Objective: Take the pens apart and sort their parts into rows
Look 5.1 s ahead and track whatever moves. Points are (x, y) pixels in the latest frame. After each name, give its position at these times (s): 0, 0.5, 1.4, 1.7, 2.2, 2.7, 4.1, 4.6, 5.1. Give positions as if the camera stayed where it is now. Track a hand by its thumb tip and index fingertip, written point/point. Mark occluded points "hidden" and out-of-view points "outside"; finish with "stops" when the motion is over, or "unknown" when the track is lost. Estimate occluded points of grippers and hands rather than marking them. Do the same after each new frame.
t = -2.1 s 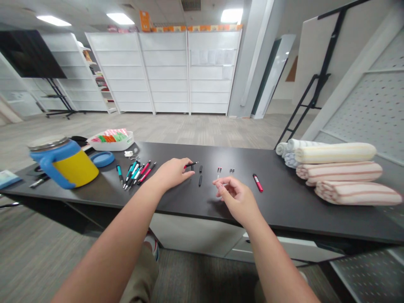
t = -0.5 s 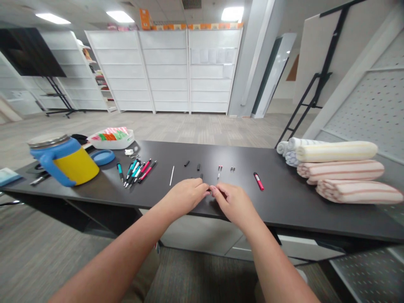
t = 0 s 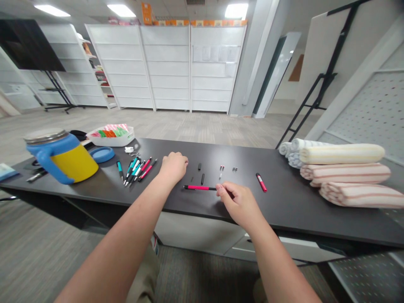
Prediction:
red pen barrel: (196, 188) (199, 188) (199, 188) (199, 188) (198, 189) (198, 190) (205, 194) stops
left hand: (186, 163)/(186, 164) (188, 164)/(189, 166) (196, 169)/(200, 161) (198, 170)/(202, 161) (199, 170)/(203, 161) (199, 171)/(204, 163) (210, 203)/(205, 195) (206, 196)/(201, 196) (205, 196)/(200, 195)
right hand: (218, 187)/(219, 199) (221, 187)/(222, 199) (222, 187)/(223, 200) (221, 187)/(223, 200) (220, 189)/(221, 201) (219, 189)/(220, 200) (219, 189)/(221, 202) (217, 191)/(217, 201) (212, 194)/(213, 194)

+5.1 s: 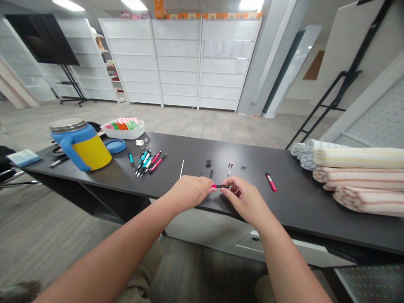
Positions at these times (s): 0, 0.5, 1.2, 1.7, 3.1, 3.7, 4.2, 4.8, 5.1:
black pen grip tube: (223, 186) (221, 186) (225, 187) (222, 188) (235, 179) (230, 184) (236, 178) (229, 184) (227, 186)
white ink refill: hidden hidden hidden hidden (216, 177) (215, 175) (219, 186) (218, 190) (215, 188)
left hand: (214, 190)/(208, 190) (215, 190)/(208, 190) (215, 190)/(209, 190) (215, 190)/(208, 190) (211, 182)/(207, 186) (209, 179)/(205, 183) (214, 187)/(217, 187) (212, 191)/(214, 192) (208, 190)/(209, 191)
right hand: (222, 189)/(222, 189) (222, 187)/(220, 190) (221, 189)/(219, 186) (222, 188)/(218, 189) (232, 181)/(231, 178) (229, 186)/(225, 185) (236, 180)/(233, 177) (229, 185)/(226, 184) (226, 185)/(225, 185)

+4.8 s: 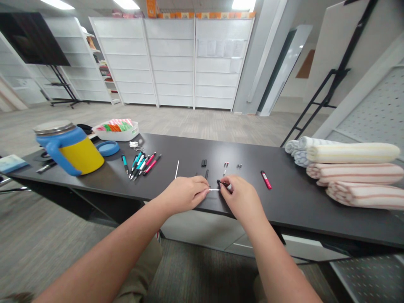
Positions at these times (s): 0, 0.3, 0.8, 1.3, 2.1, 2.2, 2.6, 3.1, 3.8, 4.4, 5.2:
black pen grip tube: (224, 184) (222, 186) (223, 185) (212, 176) (211, 173) (211, 173) (210, 175) (210, 175) hidden hidden hidden
white ink refill: (213, 190) (210, 189) (209, 185) (210, 183) (209, 179) (209, 178) (201, 168) (192, 162) (195, 164) (195, 165) (188, 160)
left hand: (207, 192)/(209, 193) (203, 191)/(204, 192) (203, 188)/(205, 188) (205, 187)/(209, 180) (204, 184)/(207, 181) (204, 184)/(207, 182) (197, 173)/(201, 176) (189, 166)/(192, 172) (190, 171)/(192, 174) (191, 171)/(193, 175) (185, 167)/(187, 171)
right hand: (224, 185)/(221, 184) (222, 185)/(220, 185) (219, 184)/(219, 186) (215, 189)/(211, 181) (213, 191)/(209, 181) (213, 191)/(209, 180) (214, 190)/(208, 181) (202, 198)/(200, 191) (191, 191)/(193, 183) (200, 185)/(196, 174) (201, 184)/(199, 173)

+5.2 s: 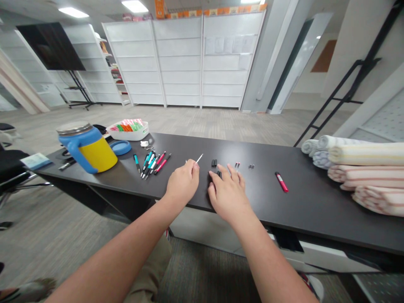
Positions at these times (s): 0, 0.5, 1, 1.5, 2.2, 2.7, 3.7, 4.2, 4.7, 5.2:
right hand: (212, 184)/(210, 173) (211, 185)/(208, 175) (207, 186)/(203, 174) (208, 188)/(201, 180) (207, 190)/(200, 184) (207, 189)/(199, 179) (208, 187)/(205, 181) (208, 187)/(205, 179) (211, 186)/(207, 178) (226, 181)/(221, 177)

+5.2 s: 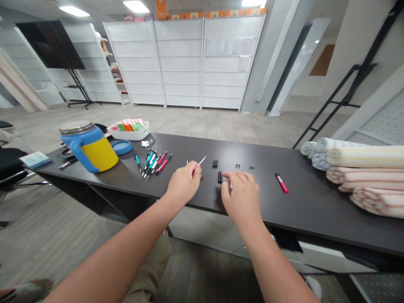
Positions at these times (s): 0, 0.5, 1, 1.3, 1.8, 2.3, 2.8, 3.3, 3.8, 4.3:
red pen barrel: hidden hidden hidden hidden hidden (185, 172) (199, 171) (215, 182) (220, 178) (214, 169)
white ink refill: (202, 161) (225, 188) (225, 180) (191, 158) (189, 169) (189, 167) (191, 166) (194, 165) stops
left hand: (199, 168)/(201, 174) (220, 193)/(217, 195) (208, 183)/(208, 184) (184, 168)/(180, 174) (186, 177)/(178, 184) (190, 171)/(183, 172) (204, 171)/(205, 166) (221, 186)/(222, 176) (221, 179)/(218, 173) (213, 165)/(209, 165)
right hand: (228, 181)/(222, 177) (227, 188)/(225, 190) (237, 177)/(236, 175) (242, 174)/(241, 169) (241, 175)/(238, 173) (240, 176)/(237, 174) (232, 179)/(229, 178) (227, 182)/(225, 182) (223, 187)/(222, 185) (225, 186)/(220, 185)

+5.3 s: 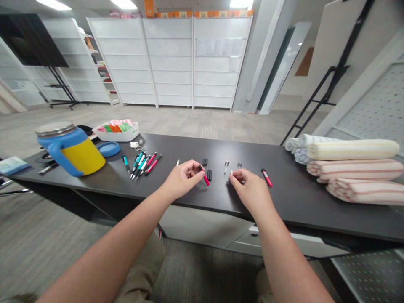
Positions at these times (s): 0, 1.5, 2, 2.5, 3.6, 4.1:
small white pen clicker piece: (231, 173) (229, 179) (223, 174) (223, 171) (216, 171) (219, 171)
right hand: (231, 177)/(231, 178) (233, 182)/(232, 181) (226, 179)/(222, 177) (232, 181)/(230, 184) (218, 170)/(218, 170) (222, 171)/(223, 172)

